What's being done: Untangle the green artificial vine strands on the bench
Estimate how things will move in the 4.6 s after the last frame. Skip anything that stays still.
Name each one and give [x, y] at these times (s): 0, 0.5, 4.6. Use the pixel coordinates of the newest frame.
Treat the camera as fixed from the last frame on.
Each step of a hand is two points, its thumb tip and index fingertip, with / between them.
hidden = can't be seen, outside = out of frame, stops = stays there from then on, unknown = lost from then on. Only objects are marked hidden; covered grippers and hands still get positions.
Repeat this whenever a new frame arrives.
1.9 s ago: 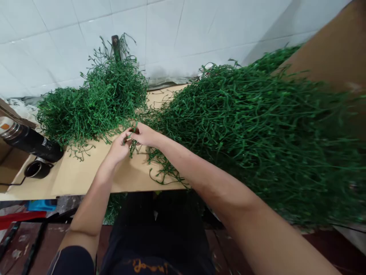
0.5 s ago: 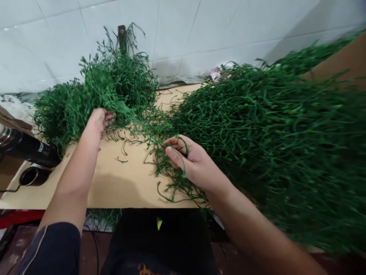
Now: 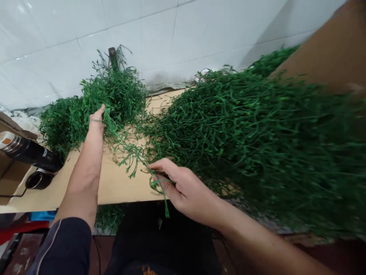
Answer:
small tangled bunch of green vine strands: [133, 153] [192, 144] [152, 164]
left hand: [105, 103]/[106, 108] [107, 116]/[104, 120] [167, 238]/[177, 234]
right hand: [156, 182]/[146, 177] [226, 146]/[215, 147] [152, 167]/[148, 164]

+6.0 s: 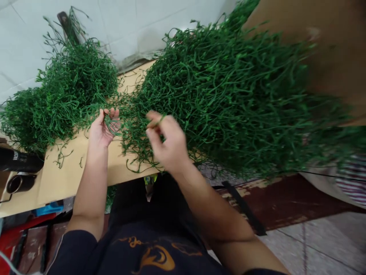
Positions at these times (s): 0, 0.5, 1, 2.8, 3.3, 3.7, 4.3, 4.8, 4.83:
small tangled bunch of green vine strands: [101, 116] [110, 116] [101, 118] hidden [109, 115] [109, 114] [110, 115] [112, 111] [112, 111]
left hand: [100, 109]/[105, 113] [122, 111]/[125, 112] [107, 112]/[110, 114] unknown
right hand: [147, 137]/[143, 126] [130, 130]/[132, 131] [125, 142]/[127, 147] [121, 145]/[125, 152] [139, 118]/[145, 105] [126, 132]/[124, 136] [151, 117]/[157, 105] [134, 126]/[136, 132] [133, 126]/[136, 133]

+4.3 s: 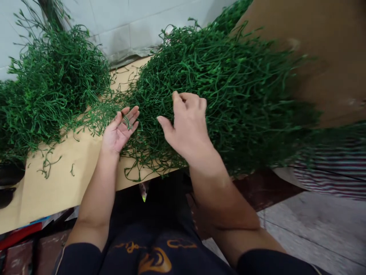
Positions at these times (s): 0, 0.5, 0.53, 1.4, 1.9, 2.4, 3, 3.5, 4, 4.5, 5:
small tangled bunch of green vine strands: [105, 115] [108, 111] [108, 111] [103, 116] [106, 115] [108, 114] [106, 113] [106, 112] [108, 113] [111, 111] [115, 110]
left hand: [118, 112]/[127, 109] [119, 113]/[127, 109] [119, 114]/[126, 109] [120, 114]/[122, 112] [124, 117]/[124, 115] unknown
right hand: [153, 118]/[158, 105] [133, 128]/[134, 134] [132, 129]/[134, 135] [134, 124]/[135, 121] [126, 122]/[124, 127] [134, 140]/[130, 144] [159, 111]/[158, 88] [126, 129]/[129, 126] [129, 131]/[133, 137] [131, 152]/[139, 160] [175, 103]/[180, 96]

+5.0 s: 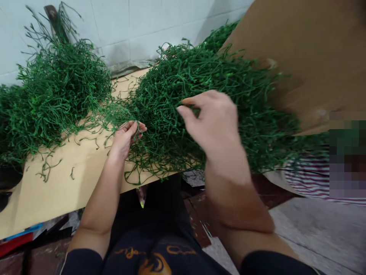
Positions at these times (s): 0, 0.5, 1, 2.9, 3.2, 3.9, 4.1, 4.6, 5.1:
small tangled bunch of green vine strands: [117, 115] [116, 115] hidden [108, 120] [111, 120] [114, 120] [109, 120] [87, 121] [99, 122]
single green vine strand: hidden hidden hidden hidden hidden [138, 125] [137, 122] [143, 139] hidden
right hand: [174, 110]/[178, 104] [138, 126]/[133, 130] [128, 162]/[127, 168] [136, 144]/[135, 149] [135, 143]/[137, 150] [137, 127]/[138, 124] [141, 119]/[139, 123] [151, 142]/[149, 149] [182, 105]/[186, 99]

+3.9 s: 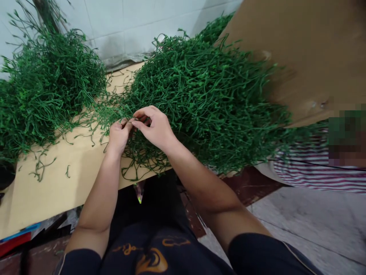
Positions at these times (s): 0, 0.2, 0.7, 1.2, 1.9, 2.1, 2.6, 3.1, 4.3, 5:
small tangled bunch of green vine strands: [109, 116] [104, 116] [81, 118] [93, 118] [94, 121] [92, 121] [95, 118] [97, 119] [105, 117] [109, 116]
single green vine strand: [134, 121] [132, 118] [138, 134] hidden hidden hidden hidden hidden hidden hidden
single green vine strand: hidden hidden hidden hidden [129, 134] [141, 143] hidden hidden hidden hidden
single green vine strand: hidden hidden hidden hidden hidden hidden hidden [138, 118] [140, 124] [149, 120]
left hand: [135, 119]/[132, 127] [127, 114]/[128, 121] [90, 117]/[90, 119] [110, 111]/[113, 116] [110, 111]/[113, 117] [99, 116]/[101, 119] [112, 112]/[115, 115] [110, 109]/[118, 114] [129, 117]/[130, 119] [133, 119]/[130, 121]
right hand: [133, 123]/[133, 120] [136, 115]/[135, 119] [146, 137]/[145, 145] [177, 99]/[181, 93] [126, 137]/[127, 140] [127, 156]/[135, 157] [186, 103]/[204, 77] [134, 118]/[132, 126] [127, 130]/[132, 127] [142, 107]/[141, 117]

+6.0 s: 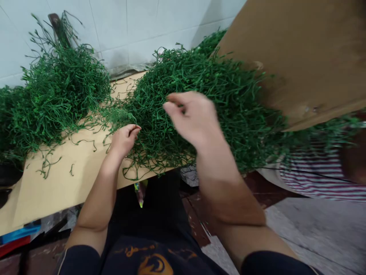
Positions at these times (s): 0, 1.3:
small tangled bunch of green vine strands: [117, 118] [110, 118]
left hand: [137, 130]/[140, 130] [114, 124]/[117, 123]
right hand: [166, 103]/[164, 101] [120, 127]/[130, 122]

